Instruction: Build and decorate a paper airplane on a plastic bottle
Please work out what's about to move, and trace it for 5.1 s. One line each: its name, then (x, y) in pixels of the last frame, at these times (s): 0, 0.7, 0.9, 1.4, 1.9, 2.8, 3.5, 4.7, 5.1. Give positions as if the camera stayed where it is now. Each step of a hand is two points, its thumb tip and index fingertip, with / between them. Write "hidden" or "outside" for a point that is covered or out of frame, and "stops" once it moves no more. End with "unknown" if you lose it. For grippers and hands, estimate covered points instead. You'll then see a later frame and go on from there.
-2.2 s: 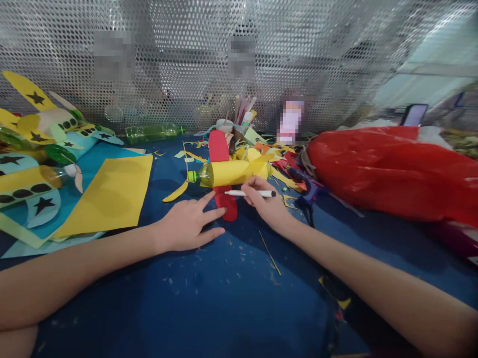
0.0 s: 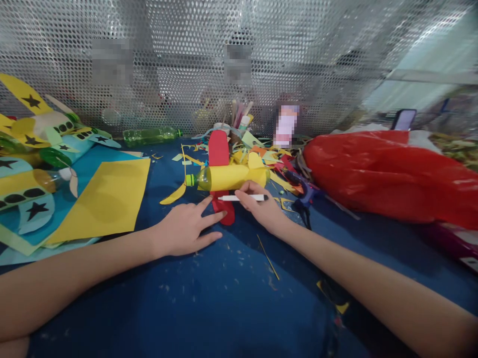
white marker with black end: (243, 198) (249, 197) (248, 202) (239, 209) (249, 202) (322, 143) (249, 195) (240, 206) (252, 199)
black marker cap: hidden hidden hidden hidden (203, 214) hidden hidden (210, 210) (219, 206)
left hand: (221, 234)/(223, 214) (209, 218)/(218, 199) (199, 213)/(215, 203) (215, 225)/(225, 206) (212, 214)/(216, 211) (213, 212)/(217, 204) (203, 196)/(207, 203) (212, 209)/(210, 215) (214, 209)/(215, 207)
right hand: (234, 190)/(243, 198) (241, 194)/(235, 193) (231, 208)/(231, 209) (222, 226)/(226, 224) (229, 218)/(234, 218) (287, 155)/(297, 149) (260, 187)/(252, 192) (233, 194)/(236, 204) (249, 179)/(247, 197)

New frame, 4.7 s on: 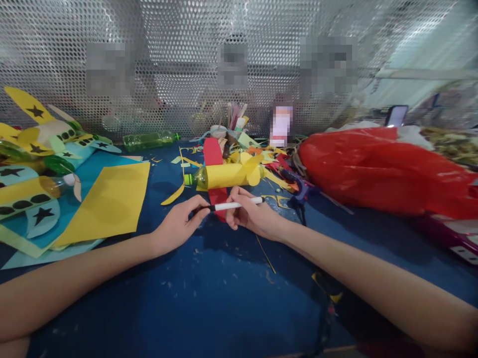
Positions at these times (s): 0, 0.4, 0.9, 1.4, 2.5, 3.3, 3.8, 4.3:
white marker with black end: (236, 204) (247, 197) (273, 158) hidden hidden hidden hidden hidden
white marker with blue end: hidden hidden hidden hidden (272, 132) (271, 142) (278, 123) (278, 122)
black marker cap: (208, 209) (217, 205) hidden hidden hidden hidden hidden hidden
yellow paper strip: hidden hidden (277, 179) (277, 179) (279, 145) hidden hidden hidden
left hand: (210, 208)/(208, 214) (212, 208)/(213, 206) (220, 221)/(221, 224) (221, 224)/(222, 226) (221, 226)/(223, 226) (221, 225)/(223, 228) (220, 226)/(223, 227) (218, 217)/(219, 219)
right hand: (229, 193)/(232, 203) (243, 178)/(242, 195) (269, 161)/(263, 155) (258, 165)/(258, 164) (284, 128)/(282, 130) (281, 132)/(277, 137) (298, 117)/(294, 117) (307, 102)/(293, 119)

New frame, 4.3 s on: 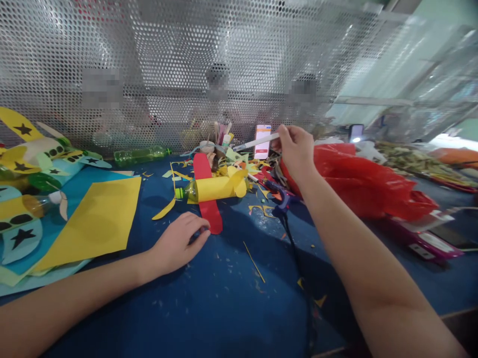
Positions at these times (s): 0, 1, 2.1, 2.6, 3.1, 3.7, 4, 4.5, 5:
white marker with blue end: (257, 141) (221, 220) (223, 216) (224, 220) (229, 224) (236, 200) (228, 208) (225, 208) (232, 205)
left hand: (208, 230)/(209, 231) (204, 228)/(206, 235) (210, 227)/(203, 242) (207, 232)/(203, 238) (210, 232)/(200, 248) (206, 226)/(204, 227) stops
right hand: (278, 126)/(269, 139) (202, 219)/(211, 219) (203, 216)/(216, 217) (204, 220)/(215, 236) (207, 224)/(218, 239) (225, 193)/(227, 198) (217, 202)/(221, 206) (216, 203)/(224, 207) (226, 201)/(233, 204)

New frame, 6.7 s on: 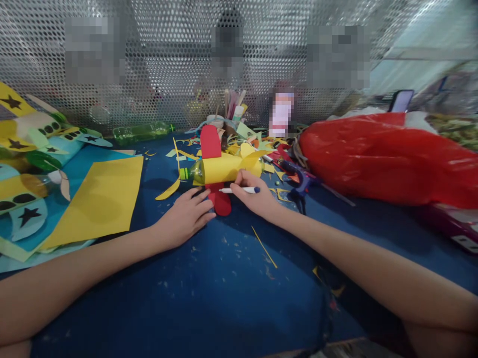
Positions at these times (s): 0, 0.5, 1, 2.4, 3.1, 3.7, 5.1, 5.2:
right hand: (230, 186)/(239, 188) (241, 183)/(252, 188) (234, 186)/(243, 188) (227, 182)/(235, 187) stops

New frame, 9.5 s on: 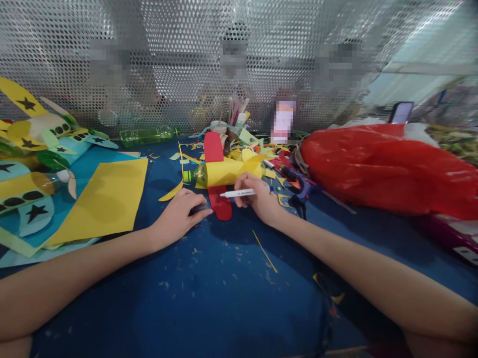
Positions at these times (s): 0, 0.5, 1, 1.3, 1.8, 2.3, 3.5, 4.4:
left hand: (212, 208)/(202, 214) (218, 220)/(218, 214) stops
right hand: (242, 179)/(238, 190) (229, 188)/(235, 193) stops

